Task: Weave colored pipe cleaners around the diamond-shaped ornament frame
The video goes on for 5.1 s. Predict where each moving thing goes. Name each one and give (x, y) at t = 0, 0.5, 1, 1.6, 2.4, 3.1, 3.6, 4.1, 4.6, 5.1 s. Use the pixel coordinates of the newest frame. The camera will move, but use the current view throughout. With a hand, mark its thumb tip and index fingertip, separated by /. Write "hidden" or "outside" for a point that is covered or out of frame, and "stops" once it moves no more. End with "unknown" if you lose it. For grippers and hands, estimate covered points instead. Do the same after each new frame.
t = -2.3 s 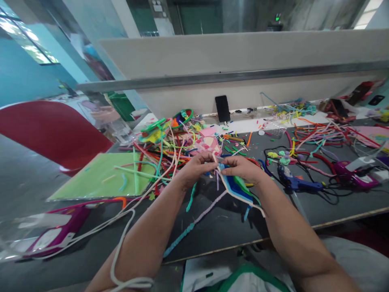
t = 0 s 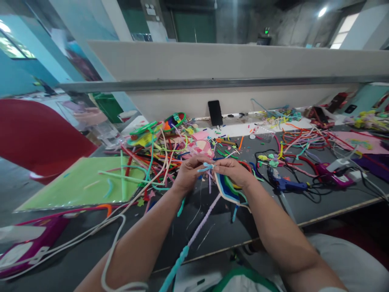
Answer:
left hand: (210, 167)/(209, 163) (213, 166)/(214, 167) (213, 168)/(210, 174) (217, 167)/(216, 172) (210, 174)/(212, 169) (211, 169)/(214, 167) (212, 169)/(212, 172) (210, 168)/(207, 174) (212, 167)/(210, 171) (213, 170)/(210, 174)
right hand: (215, 170)/(213, 174) (217, 163)/(217, 168) (215, 164)/(218, 169) (217, 162)/(218, 161) (217, 164)/(217, 166) (213, 169)/(213, 170) (213, 174)/(216, 172) (214, 178)/(213, 178) (211, 177)/(214, 174) (214, 173)/(216, 172)

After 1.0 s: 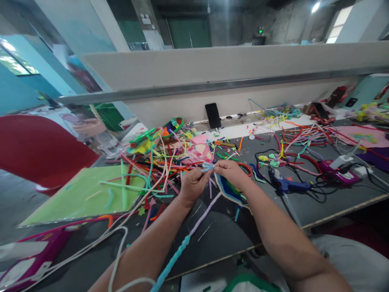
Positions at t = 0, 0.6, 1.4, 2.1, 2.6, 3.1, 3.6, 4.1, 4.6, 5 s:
diamond-shaped woven pipe cleaner ornament: (230, 187) (231, 187) (230, 188) (231, 192) (231, 193) (232, 197) (231, 196) (232, 193) (228, 171) (214, 142)
left hand: (212, 173)/(209, 179) (215, 171)/(215, 177) (209, 179)/(211, 173) (210, 174)/(212, 172) (210, 173)/(211, 177) (209, 173)/(206, 179) (211, 171)/(209, 176) (212, 175)/(210, 179) (215, 158)/(208, 165) (197, 141)/(193, 146)
right hand: (213, 169)/(216, 174) (215, 166)/(217, 166) (215, 168)/(216, 170) (212, 173)/(213, 174) (212, 179)/(215, 176) (213, 183)/(213, 182) (210, 182)/(213, 179) (213, 178)/(215, 176) (232, 150)/(227, 148) (251, 141)/(238, 146)

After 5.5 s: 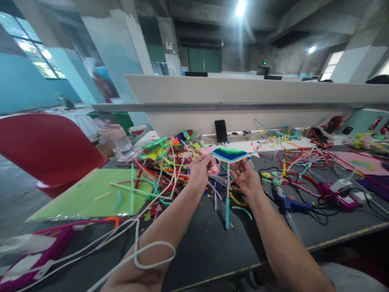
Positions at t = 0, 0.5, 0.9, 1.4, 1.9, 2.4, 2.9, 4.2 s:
diamond-shaped woven pipe cleaner ornament: (229, 154) (236, 157) (235, 157) (236, 157) (223, 170) (204, 162) (210, 163) (211, 160)
left hand: (212, 154)/(209, 159) (215, 152)/(216, 154) (219, 156)/(217, 161) (207, 148)/(205, 140) (221, 170)/(222, 167) (202, 160)/(201, 157) (210, 166)/(209, 164) (201, 155)/(201, 159)
right hand: (246, 161)/(242, 159) (247, 161)/(245, 162) (245, 162)/(243, 164) (247, 162)/(244, 163) (232, 170)/(227, 172) (216, 190)/(212, 186) (219, 181)/(211, 188) (221, 181)/(214, 186)

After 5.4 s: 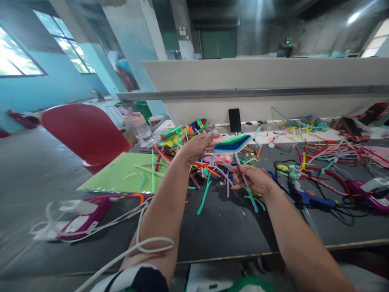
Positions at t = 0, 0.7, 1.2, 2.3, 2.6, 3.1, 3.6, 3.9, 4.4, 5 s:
diamond-shaped woven pipe cleaner ornament: (230, 144) (245, 135) (250, 173) (250, 190) (251, 191) (253, 191) (254, 189) (259, 179) (257, 177) (253, 170)
left hand: (218, 134)/(221, 139) (226, 136)/(221, 138) (235, 154)/(230, 158) (240, 167)/(238, 167) (241, 166)/(238, 166) (241, 166)/(237, 167) (244, 163)/(240, 165) (234, 149)/(233, 149) (249, 172)/(247, 177) (247, 168)/(243, 173)
right hand: (238, 166)/(230, 170) (245, 160)/(234, 160) (249, 164)/(242, 165) (239, 169)/(239, 171) (239, 170)/(240, 172) (239, 172)/(240, 173) (242, 169)/(242, 170) (256, 160)/(255, 162) (256, 155)/(256, 157) (258, 155)/(255, 159)

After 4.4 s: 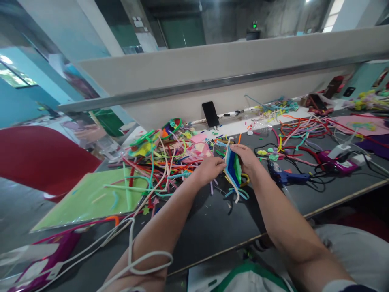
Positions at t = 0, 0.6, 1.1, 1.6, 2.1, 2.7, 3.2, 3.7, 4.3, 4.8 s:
diamond-shaped woven pipe cleaner ornament: (234, 169) (230, 162) (229, 160) (223, 154) (215, 147) (202, 136) (216, 135) (213, 148) (192, 169) (189, 170)
left hand: (226, 165)/(225, 171) (223, 161)/(220, 167) (224, 159)/(218, 166) (219, 152)/(214, 160) (219, 153)/(216, 158) (209, 140)/(207, 145) (218, 146)/(219, 144) (206, 151)/(209, 146) (213, 156)/(213, 157) (210, 153)/(207, 158)

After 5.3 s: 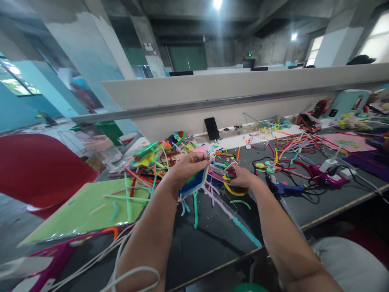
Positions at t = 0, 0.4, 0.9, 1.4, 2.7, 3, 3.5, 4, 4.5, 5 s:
diamond-shaped woven pipe cleaner ornament: (194, 180) (196, 181) (205, 186) (212, 186) (211, 186) (199, 178) (181, 181) (186, 177) (183, 178) (177, 176)
scissors with red and yellow handles: (228, 172) (230, 160) (239, 156) (243, 155) (249, 154) (252, 150) (245, 152) (239, 155) (224, 162) (215, 170)
left hand: (213, 163)/(211, 166) (211, 162)/(210, 166) (224, 173)/(222, 176) (227, 174)/(228, 176) (229, 174)/(227, 176) (210, 166)/(208, 168) (166, 156)/(173, 164) (190, 157)/(190, 161) (195, 160)/(193, 164) (193, 163)/(193, 162)

